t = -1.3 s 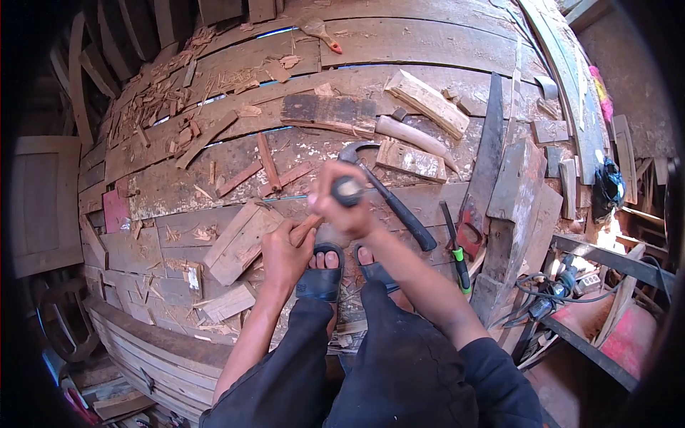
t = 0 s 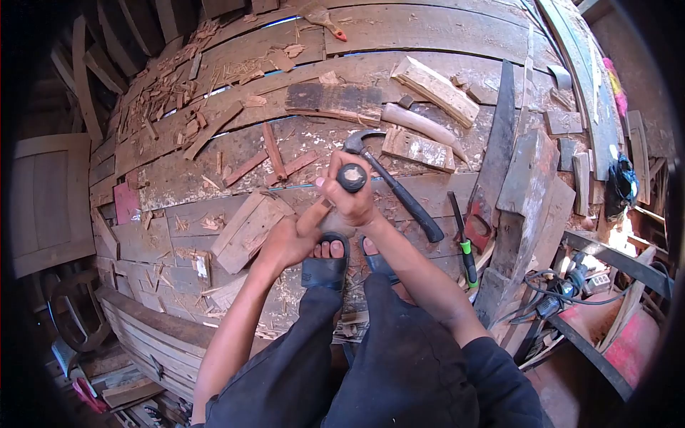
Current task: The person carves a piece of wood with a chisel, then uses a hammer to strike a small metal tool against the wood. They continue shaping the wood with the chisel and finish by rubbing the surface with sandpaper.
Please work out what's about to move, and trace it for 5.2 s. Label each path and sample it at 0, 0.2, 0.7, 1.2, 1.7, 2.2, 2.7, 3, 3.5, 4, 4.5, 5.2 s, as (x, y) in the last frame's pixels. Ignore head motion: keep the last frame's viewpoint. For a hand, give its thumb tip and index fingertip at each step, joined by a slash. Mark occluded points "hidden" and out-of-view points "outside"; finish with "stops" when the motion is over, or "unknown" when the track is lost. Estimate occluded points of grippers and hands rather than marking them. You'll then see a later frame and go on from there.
black-handled chisel: (350, 180) (372, 174) (358, 160) (376, 143) (364, 151) (336, 175) (357, 155) (377, 180) stops
short reddish-brown wood piece: (310, 219) (313, 217) (314, 216) (316, 215) (317, 215) (316, 218) (282, 193) (287, 199) (303, 202) (306, 201) (308, 185) (311, 205)
round sandpaper piece: (337, 225) (337, 225) (337, 225) (337, 225) (337, 225) (337, 225) (337, 225) (337, 225) (327, 217) (327, 210) (346, 167) (323, 179)
left hand: (316, 229)/(303, 226) (323, 232)/(310, 233) (317, 225)/(304, 234) (321, 226)/(307, 232) (324, 228)/(307, 233) (320, 232)/(307, 236) (280, 198)/(288, 207) (300, 216)/(301, 212) (305, 226)/(309, 217) (307, 218)/(310, 216) (302, 189)/(309, 197) (305, 202)/(313, 202)
right hand: (319, 180)/(334, 185) (327, 180)/(350, 179) (303, 170)/(323, 171) (325, 151)/(340, 155) (315, 166)/(329, 164) (300, 189)/(314, 188) (353, 164)/(361, 137) (343, 207)/(333, 186) (331, 219)/(321, 215) (329, 217)/(326, 211) (334, 169)/(335, 161) (336, 200)/(320, 188)

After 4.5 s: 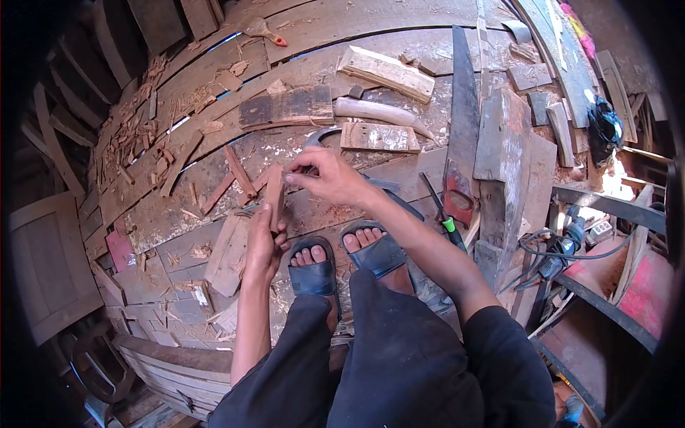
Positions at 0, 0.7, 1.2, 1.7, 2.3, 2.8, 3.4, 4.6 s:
short reddish-brown wood piece: (274, 198) (282, 216) (276, 218) (278, 217) (267, 230) (267, 227) (274, 220) hidden
round sandpaper piece: (292, 178) (281, 191) (275, 189) (279, 183) (265, 208) (265, 209) (277, 208) (245, 213)
left hand: (268, 204)/(278, 209) (275, 215)/(284, 213) (266, 221)/(278, 225) (271, 220)/(282, 220) (263, 229)/(264, 232) (264, 228)/(271, 219) (270, 227)/(275, 218) (269, 237)/(276, 238)
right hand: (290, 179)/(291, 171) (304, 207)/(286, 198) (294, 214)/(279, 204) (298, 205)/(286, 193) (291, 227)/(274, 216) (289, 226)/(274, 215) (293, 232)/(287, 218) (289, 214)/(285, 210)

